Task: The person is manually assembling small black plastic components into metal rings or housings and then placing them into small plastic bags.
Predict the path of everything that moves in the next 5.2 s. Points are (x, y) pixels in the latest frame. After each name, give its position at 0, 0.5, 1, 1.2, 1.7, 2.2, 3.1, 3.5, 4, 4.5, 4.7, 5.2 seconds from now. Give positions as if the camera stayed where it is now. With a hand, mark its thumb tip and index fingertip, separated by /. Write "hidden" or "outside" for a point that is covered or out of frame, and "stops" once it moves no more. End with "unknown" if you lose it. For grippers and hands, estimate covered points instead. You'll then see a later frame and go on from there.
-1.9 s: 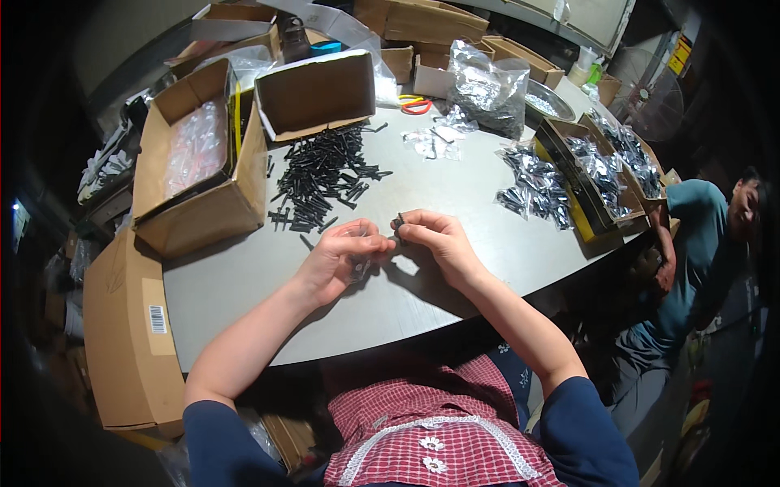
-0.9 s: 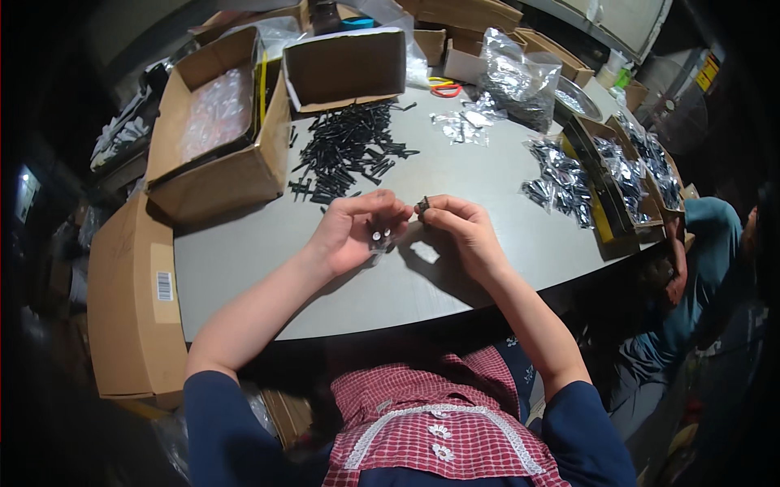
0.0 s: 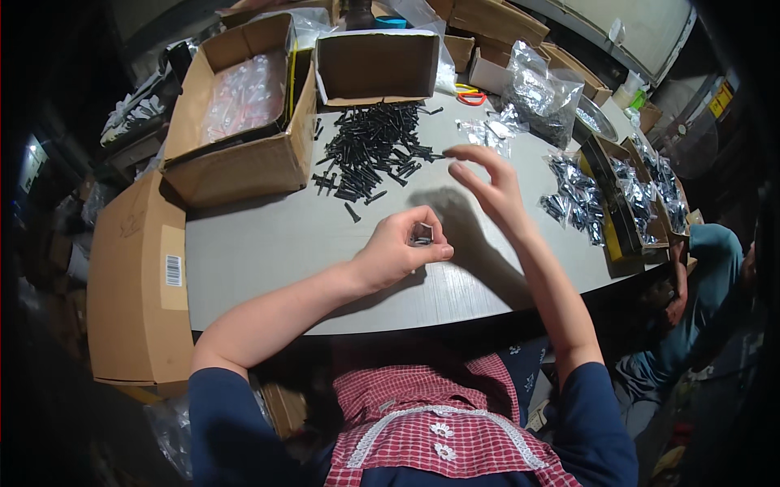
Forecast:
small clear zip bag: (420, 235) (423, 243) (425, 245) (424, 248) (426, 245) (439, 284) (420, 247) (419, 237) (425, 233) (432, 229) (428, 235) (422, 253)
bunch of black screws: (433, 156) (443, 167) (449, 172) (459, 176) (430, 228) hidden hidden hidden hidden hidden hidden hidden
bunch of black screws: hidden hidden hidden hidden hidden (423, 216) (427, 242) hidden hidden hidden hidden hidden
left hand: (449, 254)/(434, 244) (449, 261)/(434, 253) (448, 263)/(434, 257) (448, 264)/(434, 258) (449, 265)/(443, 254) (464, 302)/(454, 291) (443, 264)/(443, 246) (439, 254)/(441, 237) (436, 239)/(434, 208) (430, 218)/(434, 214) (423, 213)/(424, 215) (422, 226)/(418, 227)
right hand: (450, 177)/(445, 159) (455, 173)/(455, 165) (452, 175)/(458, 169) (466, 184)/(471, 175) (437, 235)/(433, 224) (425, 203)/(438, 200) (438, 250)/(436, 235) (439, 241)/(439, 224) (449, 225)/(445, 216) (455, 219)/(453, 213) (445, 222)/(446, 211) (441, 243)/(442, 235)

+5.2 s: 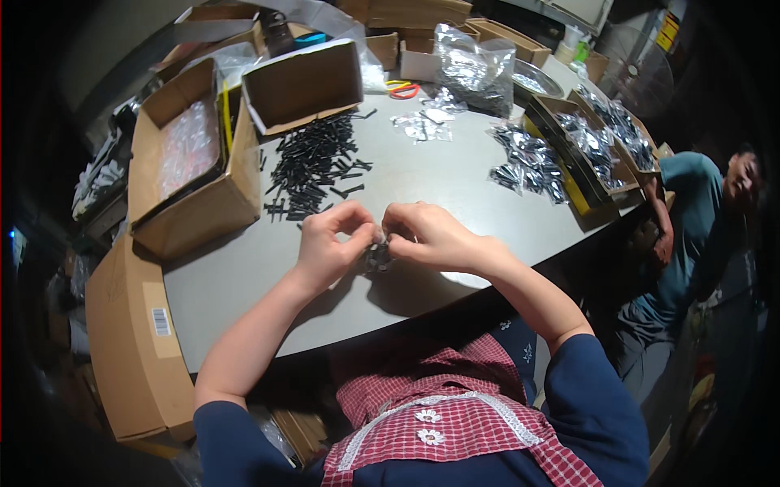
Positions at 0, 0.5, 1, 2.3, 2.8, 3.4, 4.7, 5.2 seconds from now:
small clear zip bag: (378, 253) (363, 234) (503, 130) hidden hidden hidden hidden hidden
small clear zip bag: hidden hidden hidden (366, 226) (370, 236) (385, 249) (400, 271) (402, 270)
bunch of black screws: hidden hidden hidden hidden hidden hidden (375, 190) (330, 205)
left hand: (372, 227)/(369, 229) (354, 208)/(353, 213) (367, 221)/(375, 221) (379, 223)/(362, 224) (392, 244)/(369, 219) (407, 260)/(392, 243) (422, 283)/(404, 269) (426, 283)/(408, 268)
right hand: (392, 239)/(394, 231) (415, 255)/(414, 250) (502, 138)/(503, 124) (395, 202)/(383, 175) (413, 259)/(374, 239) (376, 165)/(379, 158) (370, 197)/(387, 190) (343, 206)/(338, 197)

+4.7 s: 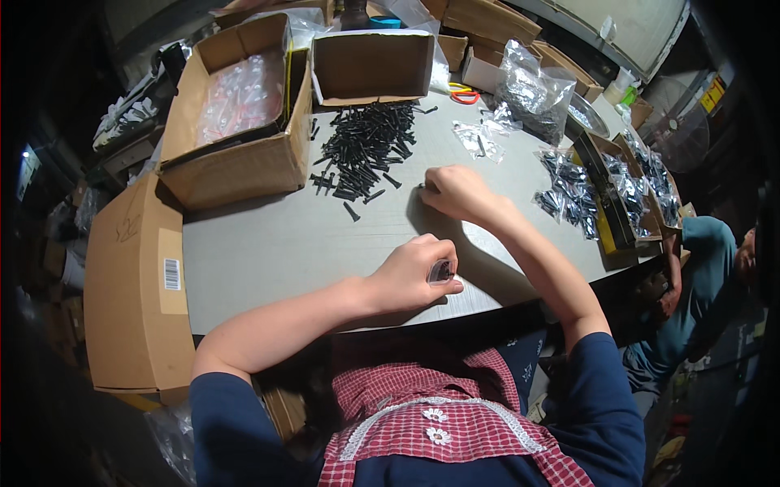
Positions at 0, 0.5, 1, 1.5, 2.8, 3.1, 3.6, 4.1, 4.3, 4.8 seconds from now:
small clear zip bag: (440, 272) (443, 272) (430, 236) (426, 238) (425, 254) (428, 256) (422, 238) stops
bunch of black screws: (425, 186) (379, 191) (431, 212) hidden hidden hidden hidden hidden hidden hidden
bunch of black screws: hidden hidden hidden (396, 156) (436, 180) (438, 168) (431, 186) hidden hidden hidden
bunch of black screws: hidden hidden hidden hidden hidden hidden hidden (492, 188) (461, 186) (446, 216)
left hand: (459, 287)/(443, 270) (464, 288)/(448, 270) (454, 257)/(446, 244) (453, 251)/(439, 243) (448, 262)/(435, 256) (451, 265)/(435, 257) (448, 254)/(438, 243) (451, 253)/(438, 244) (450, 256)/(439, 246) (442, 257)/(435, 240)
right hand: (419, 192)/(437, 189) (392, 194)/(389, 184) (438, 222)/(433, 209) (399, 163)/(407, 155) (447, 187)/(450, 182) (445, 174)/(452, 167) (444, 205)/(443, 191) (494, 191)/(493, 182) (466, 191)/(471, 187) (453, 231)/(452, 215)

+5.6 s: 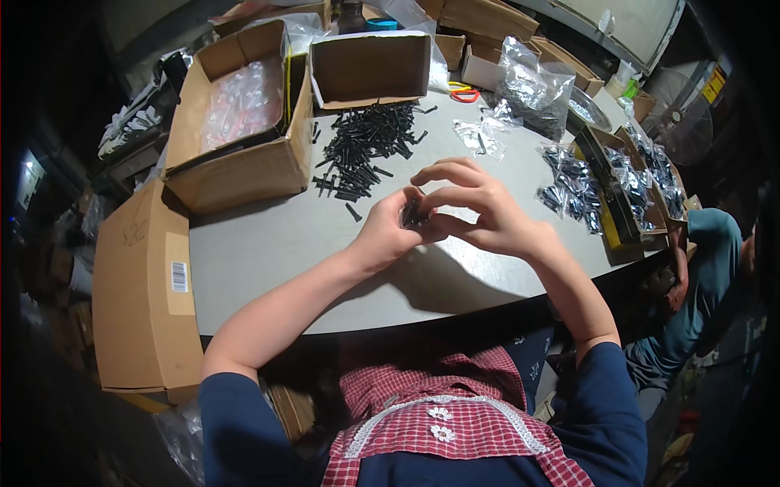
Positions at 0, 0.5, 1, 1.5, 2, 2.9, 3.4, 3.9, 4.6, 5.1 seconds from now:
small clear zip bag: (414, 215) (408, 214) (411, 214) (414, 209) (434, 212) (426, 229) (553, 154) hidden hidden hidden
small clear zip bag: hidden hidden hidden hidden hidden hidden hidden (477, 188) (417, 229) (425, 217)
left hand: (445, 233)/(433, 211) (433, 230)/(428, 202) (431, 226)/(426, 194) (423, 223)/(429, 203) (426, 204)/(427, 196) (415, 205)/(414, 207) (409, 202)/(413, 202) (422, 222)/(426, 202) (425, 203)/(424, 201) (428, 227)/(430, 203)
right hand: (439, 218)/(429, 210) (430, 218)/(422, 208) (434, 203)/(427, 193) (436, 207)/(434, 194) (451, 201)/(449, 194) (446, 226)/(448, 222) (549, 146)/(544, 152) (482, 170)/(489, 183) (436, 227)/(430, 224) (467, 224)/(449, 197)

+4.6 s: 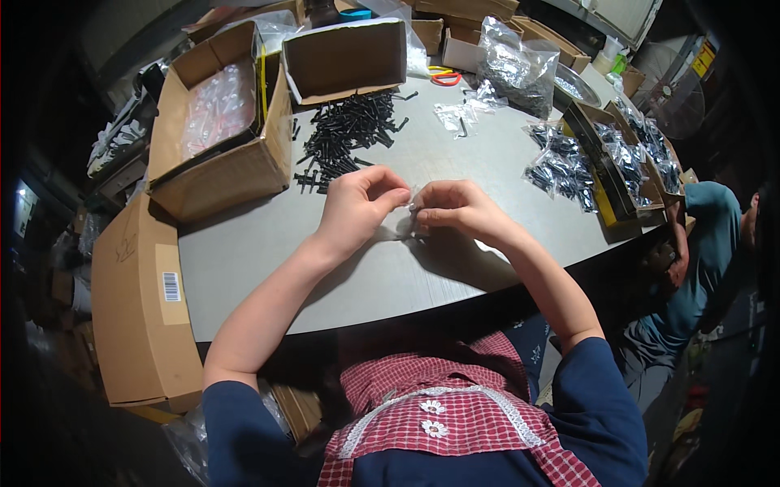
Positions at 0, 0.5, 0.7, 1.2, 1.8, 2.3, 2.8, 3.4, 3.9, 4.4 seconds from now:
small clear zip bag: (401, 219) (407, 206) (406, 211) (397, 209) (404, 219) (405, 221) (406, 218) (400, 212) (416, 235) (416, 235)
bunch of black screws: hidden hidden hidden (389, 139) (412, 161) (413, 131) (425, 153) (399, 206) hidden hidden
bunch of black screws: hidden hidden hidden hidden hidden hidden hidden hidden (382, 166) (421, 177)
left hand: (406, 192)/(406, 190) (413, 216)/(413, 191) (410, 219)/(415, 189) (418, 219)/(404, 210) (429, 230)/(420, 220) (429, 230)/(420, 225) (431, 229)/(422, 222) (431, 223)/(420, 213) (443, 245)/(426, 240) (441, 246)/(425, 241)
right hand: (421, 215)/(415, 213) (452, 210)/(430, 183) (447, 226)/(420, 198) (398, 149)/(398, 142) (420, 169)/(422, 161) (422, 132)/(418, 130) (434, 157)/(436, 143) (398, 184)/(392, 174) (396, 170)/(398, 160) (426, 192)/(426, 180)

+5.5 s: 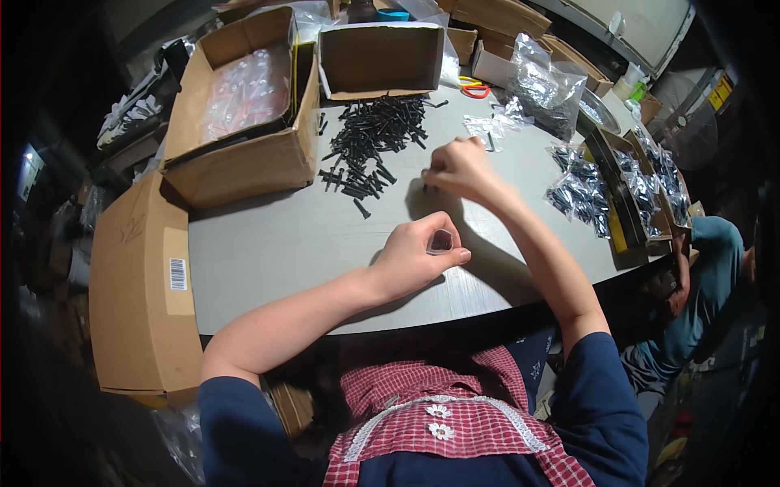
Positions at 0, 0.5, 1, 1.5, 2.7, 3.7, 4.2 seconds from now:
small clear zip bag: (440, 242) (445, 246) (441, 245) (423, 227) (431, 226) (453, 218) (413, 241)
bunch of black screws: (425, 184) (382, 156) (420, 175) (425, 218) hidden hidden hidden
left hand: (465, 254)/(450, 248) (468, 260)/(454, 253) (467, 257)/(451, 250) (460, 242)/(450, 227) (461, 244)/(449, 235) (437, 206)/(442, 203) (413, 213)/(411, 217)
right hand: (427, 179)/(440, 178) (385, 166)/(398, 159) (428, 193)/(435, 181) (437, 233)/(434, 214) (437, 188)/(435, 181) (464, 212)/(460, 200) (433, 229)/(440, 214)

